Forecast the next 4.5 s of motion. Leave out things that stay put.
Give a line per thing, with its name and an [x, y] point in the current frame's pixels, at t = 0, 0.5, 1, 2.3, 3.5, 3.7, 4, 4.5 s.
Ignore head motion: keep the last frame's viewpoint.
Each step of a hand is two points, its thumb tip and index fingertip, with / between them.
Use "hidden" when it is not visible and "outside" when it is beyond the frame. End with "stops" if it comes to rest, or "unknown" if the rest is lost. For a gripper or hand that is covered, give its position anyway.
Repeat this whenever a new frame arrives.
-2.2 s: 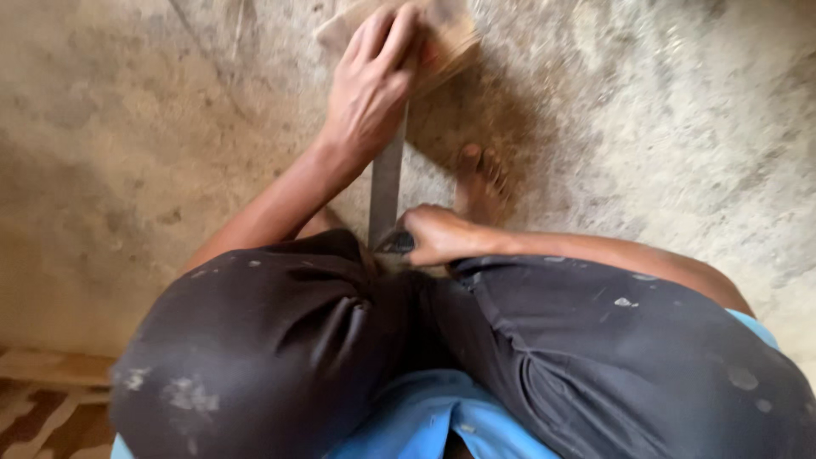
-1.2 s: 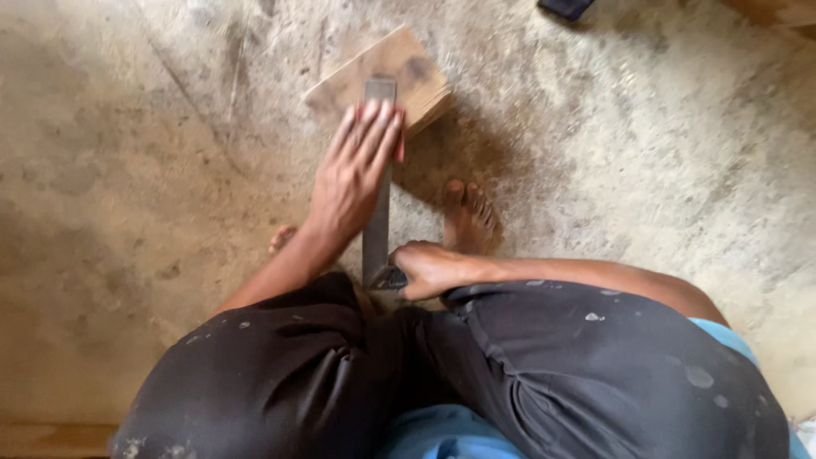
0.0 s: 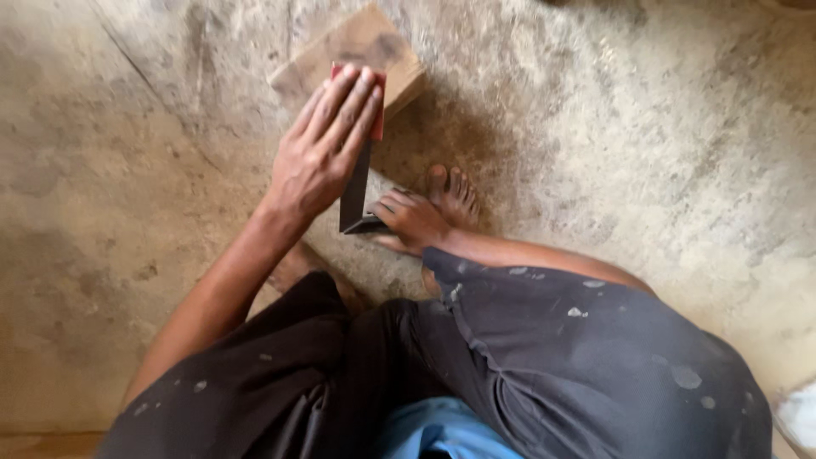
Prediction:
steel try square with black handle: [357, 179] [357, 217] [357, 217] [304, 146] [280, 145] [288, 145] [282, 150] [276, 161]
folded red sandpaper: [362, 97] [414, 152] [395, 242] [447, 95] [331, 147] [374, 102] [345, 122] [360, 109]
left hand: [355, 123]/[380, 92] [390, 147]/[409, 116] [349, 237]/[328, 232] [279, 222]/[286, 213] [282, 218]/[273, 237] [284, 220]/[272, 241] [283, 217]/[273, 240] [289, 219]/[280, 240]
right hand: [378, 242]/[378, 211] [383, 130]/[395, 112] [410, 246]/[396, 243] [444, 109]/[440, 91] [335, 130]/[329, 121] [373, 109]/[366, 99] [359, 119]/[342, 113] [356, 115]/[352, 109]

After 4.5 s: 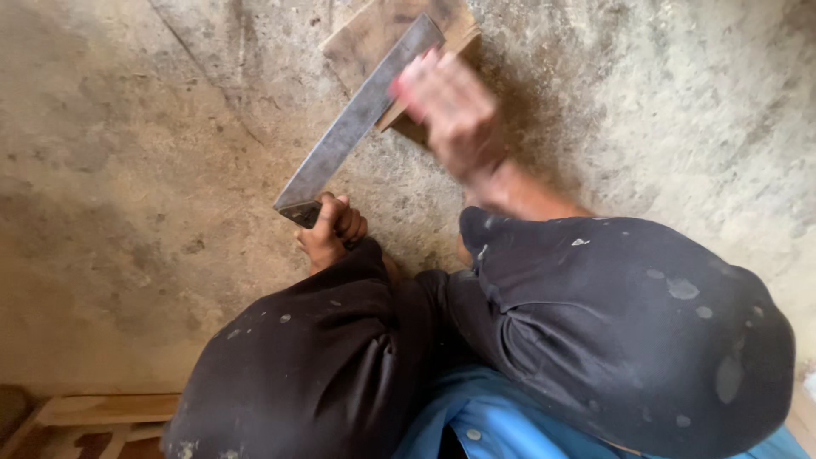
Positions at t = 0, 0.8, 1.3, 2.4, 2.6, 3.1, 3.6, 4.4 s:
steel try square with black handle: [342, 135] [349, 126] [340, 120] [341, 102] [342, 99] [344, 96] [347, 96] [353, 101]
folded red sandpaper: [408, 87] [439, 56] hidden [432, 87] [428, 81] [429, 72] [421, 70] [423, 66]
right hand: [404, 92]/[400, 87] [452, 51]/[429, 58] [445, 61]/[447, 51] [449, 77]/[430, 61] [452, 79]/[430, 63] [457, 76]/[433, 61] [461, 76]/[428, 58] [466, 66]/[433, 50]

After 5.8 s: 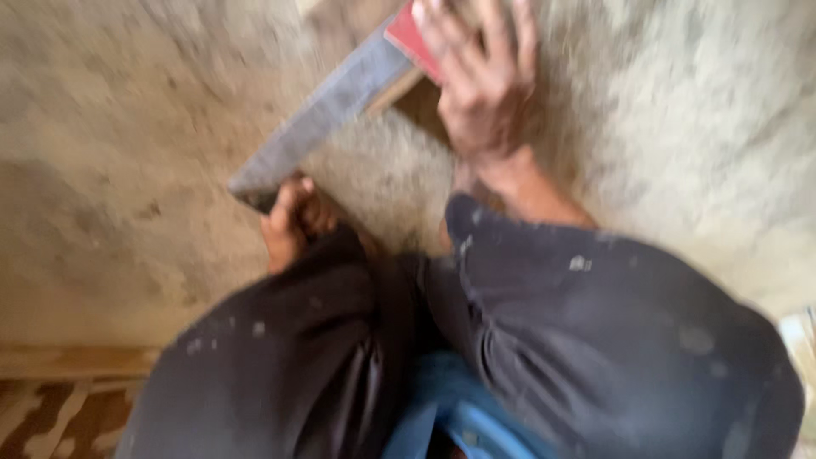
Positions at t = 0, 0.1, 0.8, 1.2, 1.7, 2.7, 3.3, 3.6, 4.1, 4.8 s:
steel try square with black handle: [321, 112] [322, 113] [314, 112] [319, 112] [317, 105] [323, 94] [328, 90] [325, 82] [324, 91] [341, 76]
folded red sandpaper: [416, 38] [434, 61] [426, 64] [421, 57] [415, 24] [502, 56] outside outside [354, 70] outside
left hand: [302, 186]/[301, 220] [302, 188]/[300, 222] [297, 186]/[294, 216] [299, 189]/[296, 220] [297, 189]/[297, 223] [280, 169]/[273, 199] [309, 152]/[302, 184] [311, 152]/[309, 184] [315, 156]/[314, 181] [316, 158]/[315, 186]
right hand: [473, 53]/[431, 18] [475, 56]/[433, 22] [460, 53]/[417, 33] [455, 49]/[418, 27] [466, 54]/[421, 23] [493, 60]/[495, 55] outside outside/[398, 15] [393, 71]/[370, 24] [413, 66]/[380, 13]

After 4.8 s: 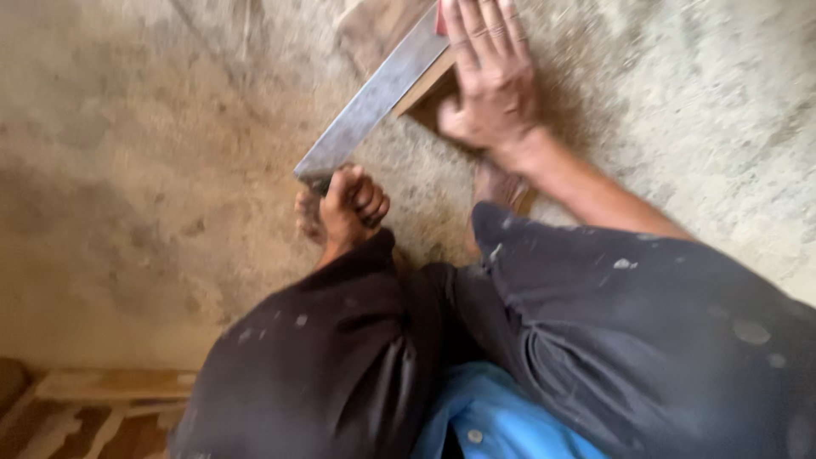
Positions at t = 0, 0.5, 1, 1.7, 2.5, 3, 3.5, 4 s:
steel try square with black handle: [371, 101] [364, 100] [367, 104] [361, 112] [370, 95] [359, 100] [379, 121] [375, 122]
folded red sandpaper: [446, 17] [384, 104] [435, 32] [390, 87] [444, 24] [458, 30] [470, 33] [444, 55]
left hand: [349, 175]/[348, 199] [350, 168]/[347, 192] [350, 170]/[350, 188] [349, 167]/[346, 191] [343, 164]/[336, 192] [318, 162]/[329, 177] [375, 171]/[360, 196] [371, 175]/[378, 195]
right hand: [437, 85]/[409, 41] [410, 114]/[375, 100] [429, 84]/[403, 52] [416, 128]/[380, 90] [477, 42]/[427, 7] [492, 18]/[448, 15] [472, 37]/[457, 19] [444, 61]/[429, 52]

